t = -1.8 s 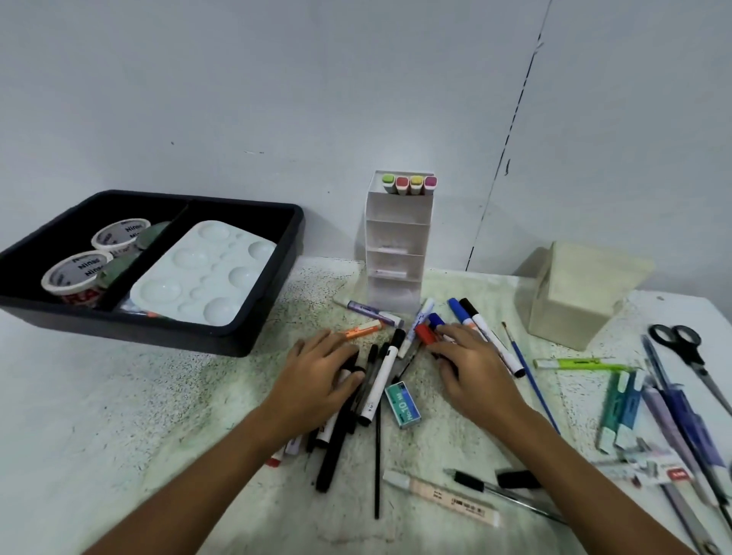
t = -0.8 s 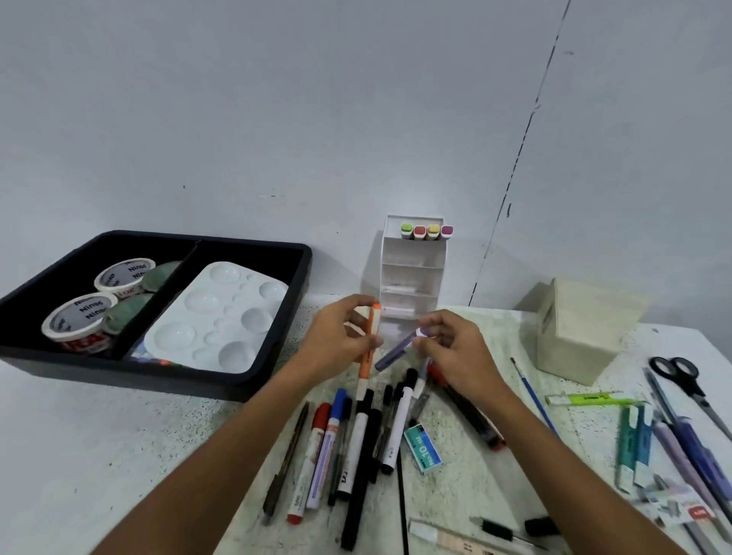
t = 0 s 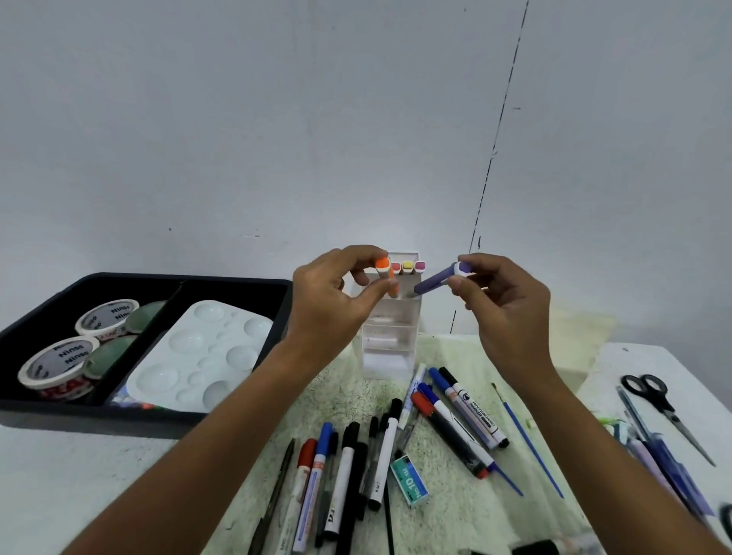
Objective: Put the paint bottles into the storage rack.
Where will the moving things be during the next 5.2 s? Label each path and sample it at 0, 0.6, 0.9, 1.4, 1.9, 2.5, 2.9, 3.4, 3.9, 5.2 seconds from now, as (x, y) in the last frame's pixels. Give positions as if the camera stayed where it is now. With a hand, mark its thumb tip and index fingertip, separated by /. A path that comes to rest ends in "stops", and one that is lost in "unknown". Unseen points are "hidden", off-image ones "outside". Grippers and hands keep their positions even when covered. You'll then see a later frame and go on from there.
orange paint marker: (388, 276) (404, 297) stops
dark purple paint marker: (441, 277) (416, 297) stops
peach paint marker: outside outside outside outside outside outside outside outside outside (421, 512)
pale blue paint marker: (413, 391) (413, 391) (413, 391) (413, 391) (413, 391) (413, 391) (413, 391) (414, 395) (422, 412) (480, 434)
black marker with red cap: (448, 434) (448, 434) (448, 434) (448, 434) (425, 412) (438, 481) (449, 493) stops
white marker with dark blue cap: (456, 427) (456, 427) (456, 427) (456, 427) (453, 451) (450, 468) stops
pale marker with blue cap: (463, 409) (463, 409) (463, 409) (463, 409) (440, 383) (442, 402) hidden hidden hidden (464, 426)
white marker with black cap: (474, 407) (474, 407) (474, 407) (474, 407) (477, 411) (454, 389) (512, 420) hidden hidden (470, 415)
left hand: (395, 277)/(388, 259) (407, 301)/(406, 285) (406, 300)/(404, 286) (399, 295)/(400, 287) (404, 469)/(400, 417) (414, 464)/(417, 413) (413, 464)/(407, 414) (383, 463)/(380, 415) (336, 479)/(325, 427) (443, 461)/(458, 454)
right hand: (453, 277)/(458, 264) (411, 302)/(408, 287) (410, 298)/(407, 286) (413, 294)/(408, 285) (427, 427)/(429, 391) (448, 428)/(446, 400) (444, 398)/(442, 379) (405, 386)/(422, 360) (421, 387)/(425, 369) (476, 404)/(480, 381)

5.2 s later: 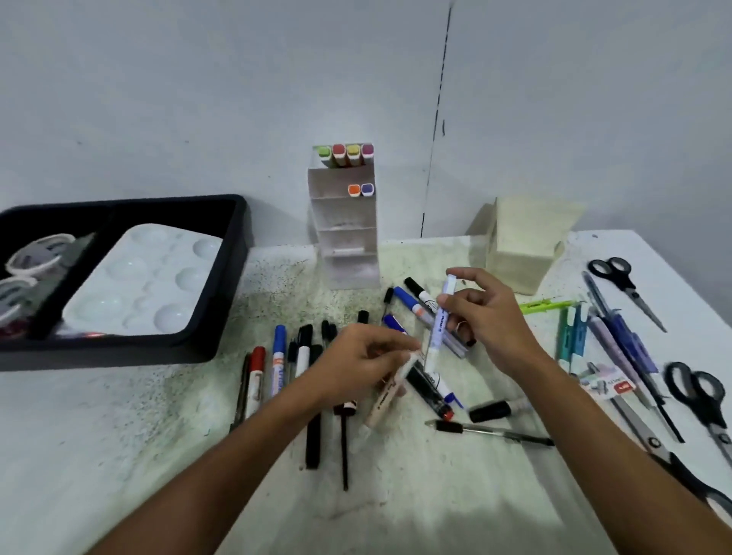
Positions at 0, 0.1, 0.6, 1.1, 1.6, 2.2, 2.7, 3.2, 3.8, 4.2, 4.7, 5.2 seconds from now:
peach paint marker: (385, 398) (367, 393) (320, 241) (316, 169) (324, 191) hidden hidden hidden (329, 191) stops
pale blue paint marker: (440, 323) (421, 323) (379, 229) (344, 162) (337, 189) stops
black marker with red cap: (429, 392) (429, 392) (429, 392) (429, 392) (429, 392) (429, 392) (429, 392) (429, 392) (429, 392) (429, 392) (429, 392) (380, 341)
white marker with dark blue cap: (421, 360) (421, 360) (421, 360) (421, 360) (421, 360) (421, 360) (421, 360) (421, 360) (421, 360) (421, 360) (421, 360) (389, 326)
clear ballpoint pen with black cap: (491, 431) (491, 431) (491, 431) (491, 431) (491, 431) (491, 431) (491, 431) (491, 431) (491, 431) (491, 431) (501, 431) (509, 430)
left hand: (404, 351)/(420, 344) (382, 345)/(397, 339) (317, 227)/(316, 202) (320, 176)/(321, 153) (318, 195)/(324, 178) (332, 178)/(328, 173) (334, 188)/(320, 175) (333, 188)/(322, 178) (341, 188)/(323, 184) (306, 354)/(301, 325) (304, 366)/(287, 320) (292, 404)/(263, 341)
right hand: (437, 297)/(442, 274) (418, 297)/(421, 274) (391, 213)/(392, 196) (341, 176)/(334, 155) (339, 191)/(322, 171) (335, 174)/(359, 161) (338, 180)/(358, 163) (353, 175)/(360, 166) (359, 182)/(359, 171) (389, 322)/(399, 289) (378, 333)/(384, 309) (372, 376)/(380, 332)

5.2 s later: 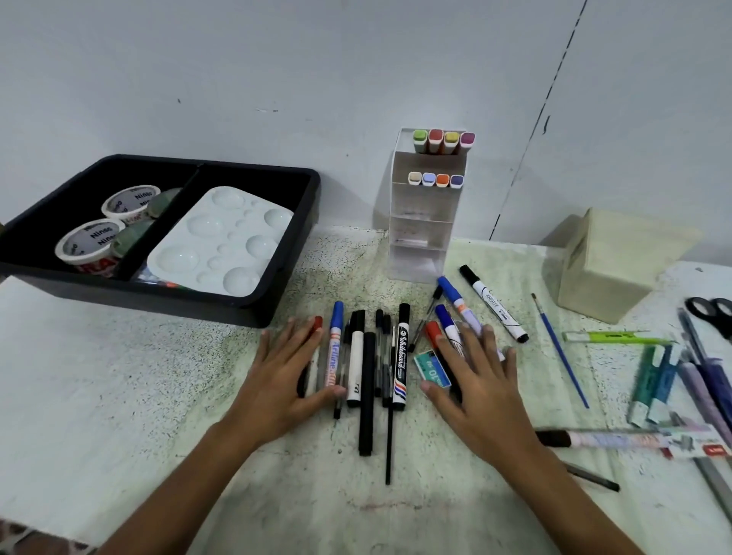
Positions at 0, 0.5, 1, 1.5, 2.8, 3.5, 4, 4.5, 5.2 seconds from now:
lime green paint marker: (615, 338) (615, 338) (615, 338) (615, 338) (600, 359) (450, 266) (418, 199) (436, 216) (437, 216)
blue paint marker: (665, 383) (665, 383) (665, 383) (665, 383) (680, 363) (493, 254) (473, 190) (450, 216) (448, 213)
black marker with red cap: (438, 343) (452, 361) (451, 359) (452, 352) stops
white marker with dark blue cap: (448, 328) (467, 347) stops
pale pink marker with black cap: (606, 438) (622, 439) (535, 407) (519, 412) stops
clear ballpoint pen with black cap: (578, 471) (509, 432) (472, 419) (482, 421) stops
left hand: (342, 388)/(320, 320) (438, 396)/(434, 342) (450, 383)/(447, 341) (610, 382)/(614, 363) (632, 342)/(630, 313) (452, 256)/(451, 235) (423, 208)/(420, 185) (439, 222)/(442, 197) (435, 215)/(413, 190)
right hand: (425, 378)/(438, 334) (541, 388)/(533, 363) (515, 358)/(500, 338) (675, 375)/(663, 353) (679, 339)/(705, 310) (499, 238)/(512, 216) (471, 202)/(477, 179) (447, 223)/(446, 203) (450, 214)/(447, 194)

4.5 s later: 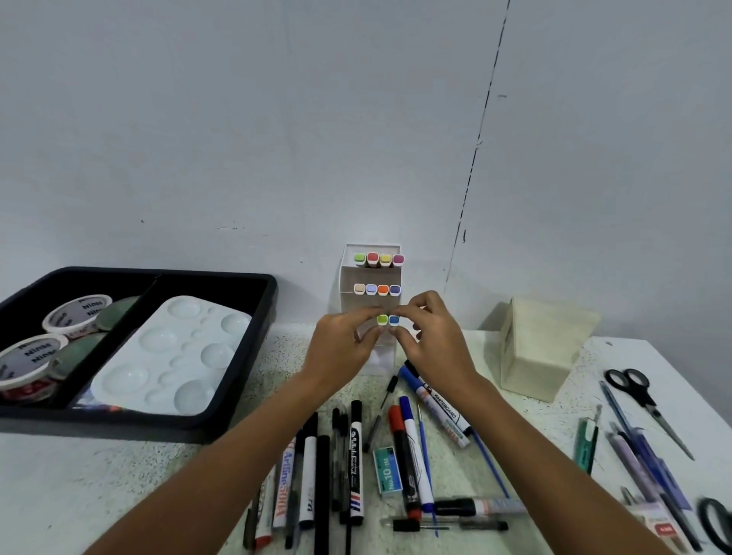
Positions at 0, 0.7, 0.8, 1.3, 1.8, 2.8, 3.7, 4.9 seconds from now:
teal green paint marker: (584, 445) (584, 445) (584, 445) (584, 445) (584, 445) (584, 445) (574, 455) (443, 404)
lilac paint marker: (633, 466) (633, 466) (633, 466) (633, 466) (633, 466) (633, 466) hidden (481, 390)
left hand: (385, 325)/(385, 303) (381, 320)/(361, 295) (383, 318)/(356, 294) (381, 318)/(352, 291) (389, 437)/(385, 404) (496, 528)/(487, 449) (592, 438)/(592, 412) (455, 391)/(447, 353)
right hand: (392, 325)/(390, 306) (395, 316)/(390, 297) (393, 316)/(392, 298) (392, 316)/(394, 301) (431, 413)/(422, 391) (574, 461)/(557, 444) (620, 434)/(616, 435) (484, 372)/(481, 366)

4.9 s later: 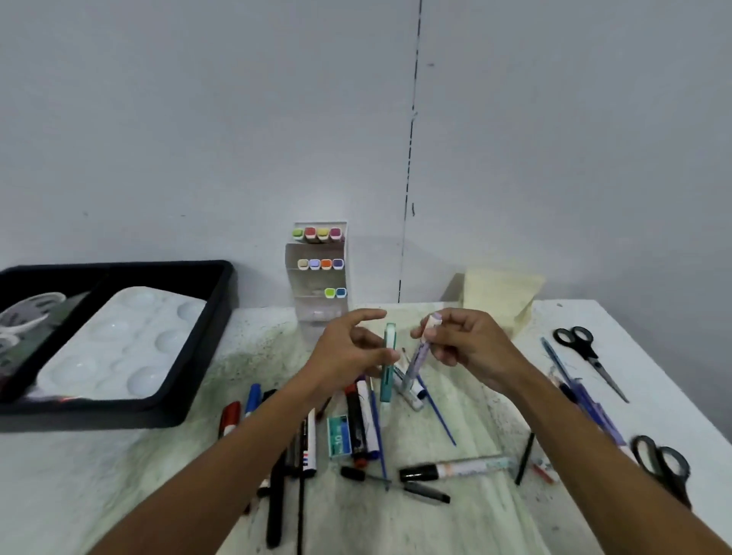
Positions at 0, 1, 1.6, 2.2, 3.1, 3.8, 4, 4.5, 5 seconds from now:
teal green paint marker: (388, 368) (307, 293) stops
lilac paint marker: (421, 352) (319, 286) (315, 294) stops
black marker with red cap: (356, 426) (356, 426) (356, 426) (356, 426) (356, 426) (356, 426) (356, 426) (356, 426) (344, 395)
pale marker with blue cap: (382, 370) (382, 370) (382, 370) (382, 370) (382, 370) (382, 370) (379, 368) (371, 360) (363, 353)
white marker with black cap: (382, 356) (382, 356) (382, 356) (382, 356) (382, 356) (382, 356) (382, 356) (382, 356) (373, 345)
pale pink marker with black cap: (455, 468) (455, 468) (455, 468) (455, 468) (455, 468) (455, 468) (455, 468) (455, 468) (452, 451)
left hand: (397, 355)/(391, 321) (307, 297)/(305, 283) (293, 292)/(276, 280) (300, 290)/(302, 279) (335, 325)/(314, 284) (332, 306)/(329, 290) (324, 305)/(318, 278) (294, 407)/(293, 377) (313, 430)/(297, 389)
right hand: (423, 335)/(422, 330) (317, 293)/(310, 268) (336, 295)/(335, 277) (311, 287)/(331, 268) (339, 282)/(334, 280) (332, 290)/(332, 280) (332, 292)/(333, 279) (336, 382)/(346, 342) (328, 411)/(334, 380)

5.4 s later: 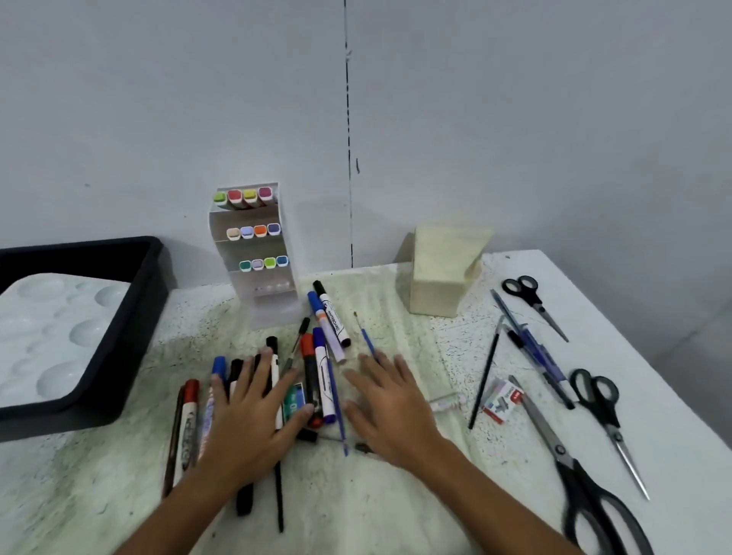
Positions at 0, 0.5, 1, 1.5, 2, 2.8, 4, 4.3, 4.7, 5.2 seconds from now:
violet paint marker: (548, 359) (548, 359) (548, 359) (548, 359) (571, 394) (410, 320) (224, 269) (226, 270) (227, 268) (235, 269)
pale pink marker with black cap: (429, 407) (407, 411) (411, 417) stops
blue paintbrush: (367, 339) (355, 335) (349, 375) stops
left hand: (308, 402)/(298, 363) (410, 411)/(401, 376) (452, 428)/(435, 370) (454, 430)/(439, 364) (454, 431)/(443, 362) (367, 355)/(359, 308) (224, 294)/(206, 203) (220, 297)/(205, 204) (230, 268)/(196, 211) (233, 272)/(231, 260)
right hand: (346, 400)/(345, 376) (492, 325)/(479, 315) (532, 330)/(525, 330) (533, 336)/(534, 327) (539, 366)/(549, 364) (416, 298)/(408, 285) (225, 273)/(221, 261) (231, 273)/(225, 266) (262, 264)/(274, 251) (278, 258)/(283, 243)

